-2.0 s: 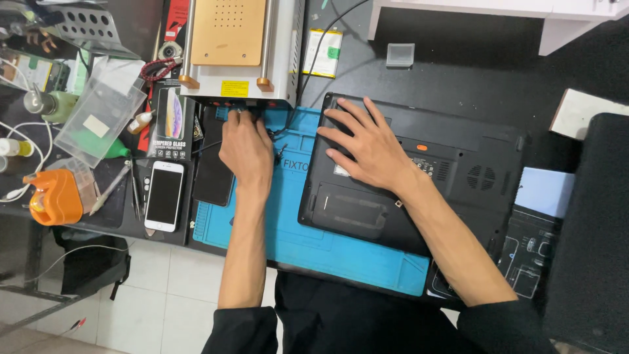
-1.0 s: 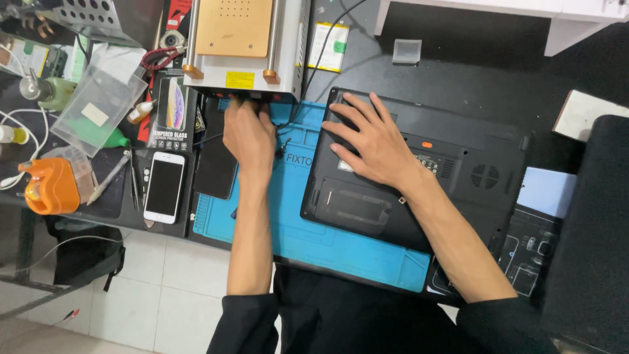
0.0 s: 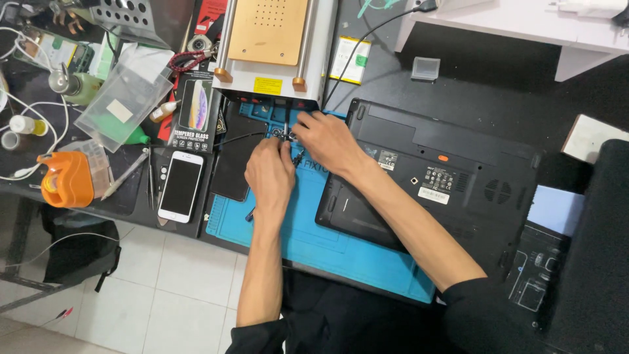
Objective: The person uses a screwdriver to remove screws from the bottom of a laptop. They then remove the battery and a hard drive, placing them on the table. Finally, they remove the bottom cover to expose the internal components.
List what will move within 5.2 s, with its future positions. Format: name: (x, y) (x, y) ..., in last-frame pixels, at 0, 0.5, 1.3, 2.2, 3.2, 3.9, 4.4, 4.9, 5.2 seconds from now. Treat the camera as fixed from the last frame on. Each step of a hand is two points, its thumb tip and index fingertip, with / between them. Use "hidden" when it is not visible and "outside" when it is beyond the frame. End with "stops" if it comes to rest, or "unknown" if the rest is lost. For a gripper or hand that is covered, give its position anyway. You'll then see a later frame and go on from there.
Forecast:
thin black pry tool: (287, 120) (286, 118) (185, 92) (195, 72) (193, 61) (320, 131) (368, 114) (344, 116) (326, 110)
screen separator machine with gold plate: (274, 51) (274, 51) (274, 51) (271, 44) (272, 41) (297, 39) stops
left hand: (285, 142)/(281, 149) (286, 137)/(280, 146) (189, 114)/(208, 121) (200, 93)/(219, 98) (198, 88)/(215, 97) (312, 138)/(313, 143) (354, 117)/(359, 108) (325, 95)/(340, 107) (303, 95)/(319, 103)
right hand: (302, 139)/(302, 136) (301, 135)/(303, 129) (328, 91)/(332, 79) (349, 76)/(320, 75) (343, 77)/(321, 77) (353, 135)/(342, 118) (374, 133)/(370, 129) (379, 144)/(372, 129) (392, 133)/(385, 121)

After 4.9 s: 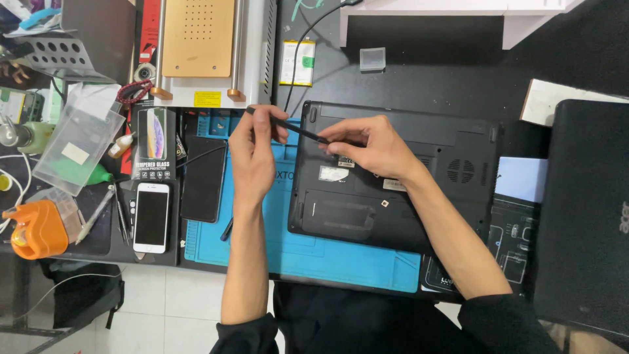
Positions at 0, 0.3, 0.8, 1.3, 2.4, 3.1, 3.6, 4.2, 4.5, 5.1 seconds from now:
thin black pry tool: (289, 127) (270, 123) (252, 129) (242, 143) (250, 158) (292, 177) (316, 188) (218, 129) (235, 130) (235, 130)
left hand: (261, 110)/(283, 119) (241, 113)/(262, 118) (239, 126)/(252, 126) (271, 144)/(271, 140) (272, 159)/(281, 162) (305, 181)/(309, 170) (317, 190)/(316, 180) (235, 174)/(236, 142) (272, 167)/(268, 153) (295, 162)/(291, 153)
right hand: (332, 148)/(323, 134) (342, 135)/(334, 124) (330, 150)/(328, 124) (317, 167)/(308, 138) (316, 161)/(308, 131) (316, 161)/(307, 132) (316, 159)/(303, 137) stops

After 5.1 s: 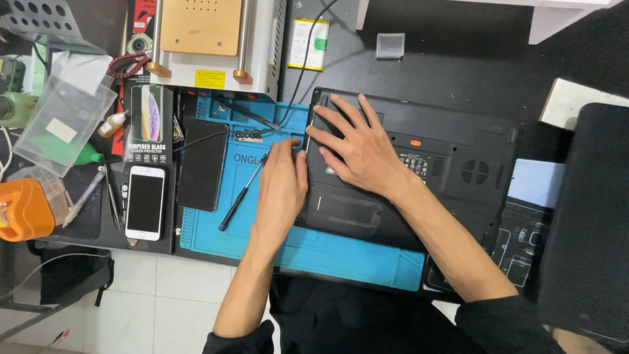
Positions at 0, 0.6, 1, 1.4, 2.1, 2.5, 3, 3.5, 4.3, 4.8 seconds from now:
black upside-down laptop: (404, 174) (404, 174) (404, 174) (404, 174) (404, 174) (404, 174) (404, 174) (404, 174) (408, 182) (410, 189)
silver optical drive: hidden (309, 127) (309, 127) (308, 126) (308, 126) (309, 126) (300, 134) (293, 136) (286, 145) (235, 168)
left hand: (302, 151)/(298, 142) (302, 171)/(297, 127) (303, 144)/(299, 143) (303, 142)/(299, 146) (306, 131)/(300, 140) (307, 128)/(301, 136) (286, 127)/(283, 131) (274, 127)/(267, 128) (260, 135)/(259, 133) (188, 168)/(190, 159)
right hand: (323, 151)/(310, 130) (323, 152)/(310, 131) (324, 154)/(311, 133) (324, 154)/(308, 131) (325, 153)/(312, 129) (324, 154)/(317, 125) (326, 154)/(317, 124) (327, 152)/(320, 119) (361, 106)/(383, 111) (369, 114)/(390, 115)

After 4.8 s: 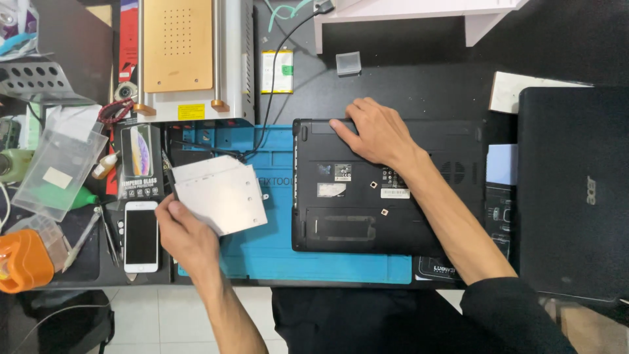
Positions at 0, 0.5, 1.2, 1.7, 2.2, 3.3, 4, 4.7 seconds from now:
silver optical drive: (220, 195) (316, 169) (612, 214) outside (618, 211) stops
closed black Acer laptop: (575, 193) (575, 193) (575, 193) (575, 193) (582, 197) (627, 205) (587, 196) (569, 188)
left hand: (176, 201)/(177, 193) (267, 164)/(275, 154) (594, 190)/(603, 158) outside (598, 100)/(572, 86) (526, 58)/(519, 63) (486, 118)/(503, 74) (487, 119)/(492, 79)
right hand: (334, 124)/(354, 122) (384, 147)/(371, 135) (619, 238)/outside (626, 256)/outside (608, 281)/outside (618, 287)/outside (521, 200)/(540, 183) (521, 198)/(527, 175)

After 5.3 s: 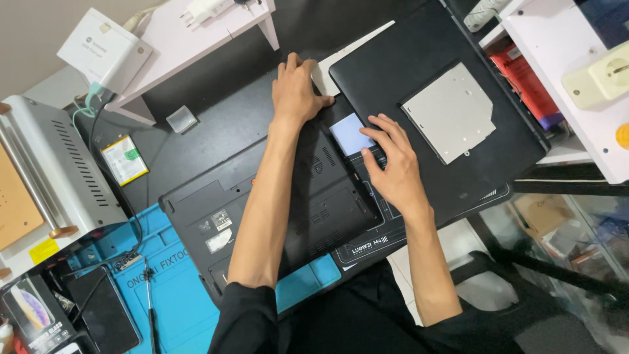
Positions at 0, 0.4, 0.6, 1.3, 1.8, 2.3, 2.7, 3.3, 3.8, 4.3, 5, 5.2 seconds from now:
black upside-down laptop: (270, 205) (270, 205) (270, 205) (270, 205) (270, 205) (270, 205) (272, 214) (274, 215) (268, 215) (262, 214) (256, 217) (256, 217)
closed black Acer laptop: (439, 110) (462, 108) stops
small clear plastic box: (182, 120) (182, 120) (182, 120) (183, 119) (171, 113) (168, 120) stops
left hand: (330, 104)/(316, 67) (300, 129)/(279, 98) (250, 177)/(227, 152) (192, 133)/(181, 117) (165, 132)/(168, 127) (166, 134)/(157, 129) (198, 253)/(165, 240) (210, 258)/(181, 239) (206, 255)/(179, 238) (231, 274)/(193, 258) (223, 286)/(186, 281) (219, 289)/(183, 284)
right hand: (364, 151)/(362, 132) (339, 159)/(336, 132) (307, 175)/(307, 134) (270, 207)/(263, 164) (270, 206)/(261, 163) (271, 204)/(262, 163) (301, 189)/(300, 143) (328, 183)/(328, 132) (325, 187)/(326, 138) (312, 217)/(297, 186) (279, 273)/(264, 240) (276, 273)/(262, 236)

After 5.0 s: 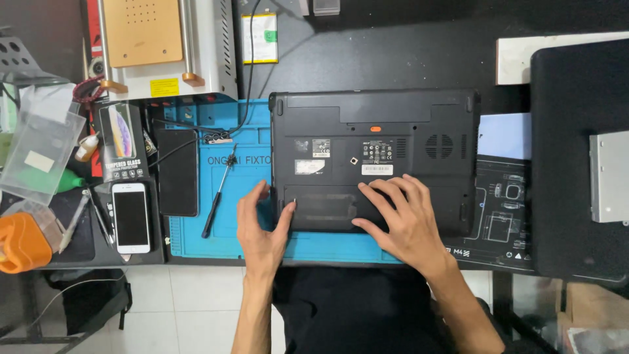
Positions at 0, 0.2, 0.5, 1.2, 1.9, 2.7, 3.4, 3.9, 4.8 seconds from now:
long black laptop cover panel: (371, 207) (371, 207) (371, 207) (371, 207) (371, 207) (367, 208) (367, 209) (366, 210) (373, 226)
left hand: (292, 206)/(262, 183) (288, 207)/(262, 184) (287, 206)/(268, 187) (378, 206)/(373, 172) (381, 202)/(378, 166) (389, 199)/(374, 154) (390, 199)/(373, 148) (387, 203)/(373, 149) (312, 221)/(307, 210)
right hand: (355, 224)/(362, 186) (354, 223)/(367, 182) (352, 224)/(372, 160) (391, 218)/(427, 148) (390, 218)/(421, 151) (389, 217)/(414, 150) (377, 226)/(382, 166) (382, 228)/(380, 171) (439, 231)/(438, 217)

